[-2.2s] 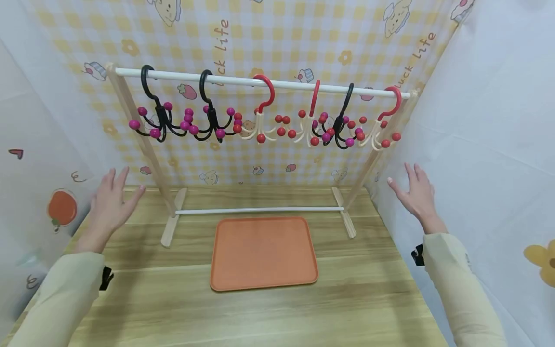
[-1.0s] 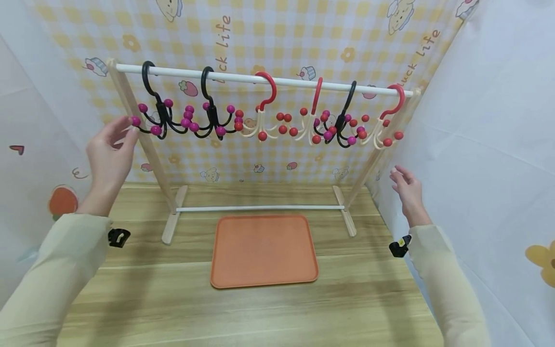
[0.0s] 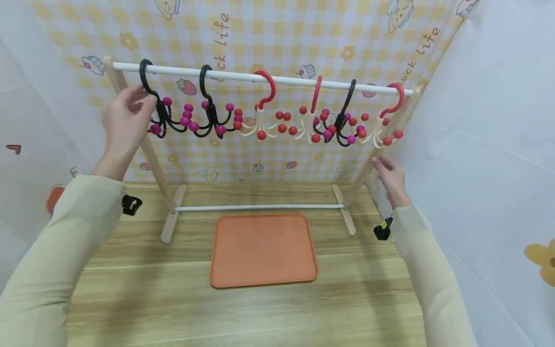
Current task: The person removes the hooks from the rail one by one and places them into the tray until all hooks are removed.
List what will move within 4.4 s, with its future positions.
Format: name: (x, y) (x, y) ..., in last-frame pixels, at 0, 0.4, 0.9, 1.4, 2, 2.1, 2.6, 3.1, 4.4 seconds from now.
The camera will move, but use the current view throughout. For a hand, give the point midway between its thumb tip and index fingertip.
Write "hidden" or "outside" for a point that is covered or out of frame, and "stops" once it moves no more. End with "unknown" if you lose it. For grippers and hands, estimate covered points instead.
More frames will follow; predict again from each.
black multi-prong hook with magenta balls: (161, 110) (161, 110) (159, 110) (159, 111) (153, 101) (154, 103) (164, 127) (176, 147) (218, 188)
left hand: (143, 88) (146, 80) (144, 75) (144, 72) (135, 61) (136, 64) (148, 91) (165, 120) (207, 172)

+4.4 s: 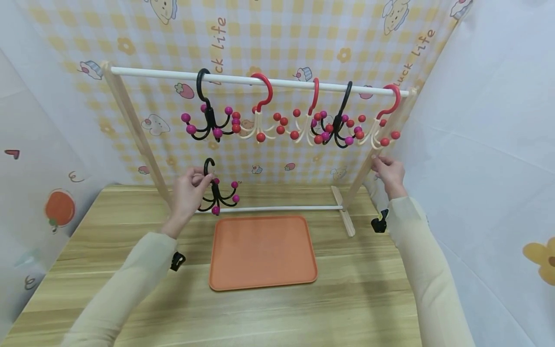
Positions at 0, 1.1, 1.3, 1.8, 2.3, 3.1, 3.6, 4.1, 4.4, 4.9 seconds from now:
black multi-prong hook with magenta balls: (216, 191) (233, 218) (233, 222) (233, 229) stops
left hand: (205, 175) (223, 210) (224, 214) (227, 222) (229, 224) (212, 169) (204, 136) (191, 102) (192, 94) (198, 83)

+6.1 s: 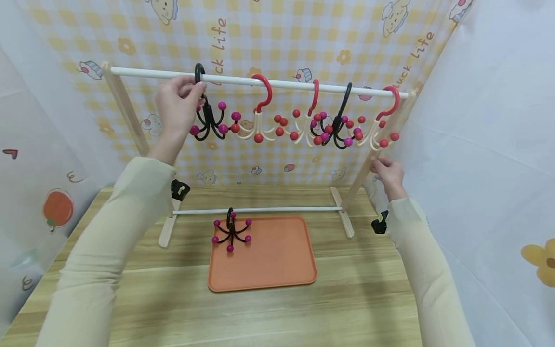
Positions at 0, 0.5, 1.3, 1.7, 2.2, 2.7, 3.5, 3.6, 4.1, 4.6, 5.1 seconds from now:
black multi-prong hook with magenta balls: (208, 112) (196, 108) (204, 144) (214, 159) (229, 173) (246, 187) (264, 209) (265, 213) (265, 223) (263, 228) (263, 228)
left hand: (198, 79) (187, 74) (198, 117) (209, 135) (226, 151) (245, 169) (264, 197) (266, 202) (266, 213) (264, 220) (264, 221)

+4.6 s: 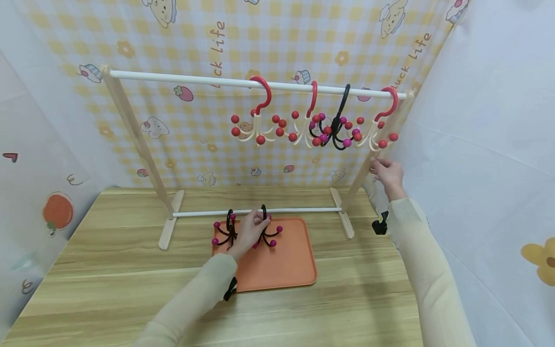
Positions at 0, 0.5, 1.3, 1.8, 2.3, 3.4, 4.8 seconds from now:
left hand: (263, 222) (264, 222) (252, 199) (223, 162) (176, 138) (126, 126) (133, 138)

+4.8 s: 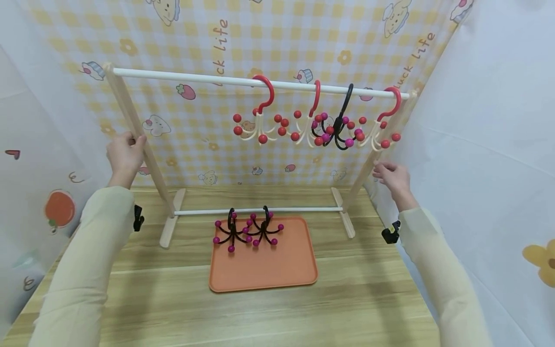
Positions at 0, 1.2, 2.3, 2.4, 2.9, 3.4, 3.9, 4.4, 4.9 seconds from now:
right hand: (375, 163) (317, 153) (293, 111) (290, 109) (274, 98) (270, 95) (266, 94) (266, 92) (271, 87)

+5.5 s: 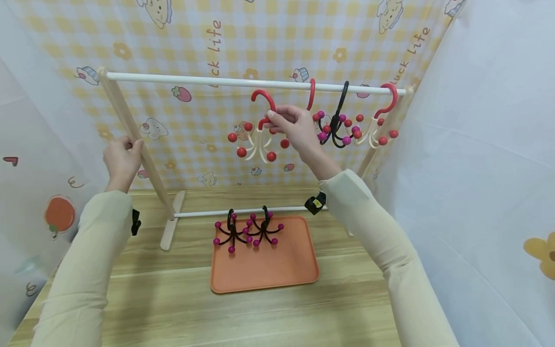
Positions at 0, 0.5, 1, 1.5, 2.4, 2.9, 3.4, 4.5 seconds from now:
red and cream multi-prong hook: (259, 134) (266, 153) (271, 174) (281, 189) (294, 211) (296, 218) (293, 223) (291, 227)
right hand: (265, 111) (271, 133) (276, 157) (285, 173) (298, 199) (298, 208) (294, 216) (292, 221)

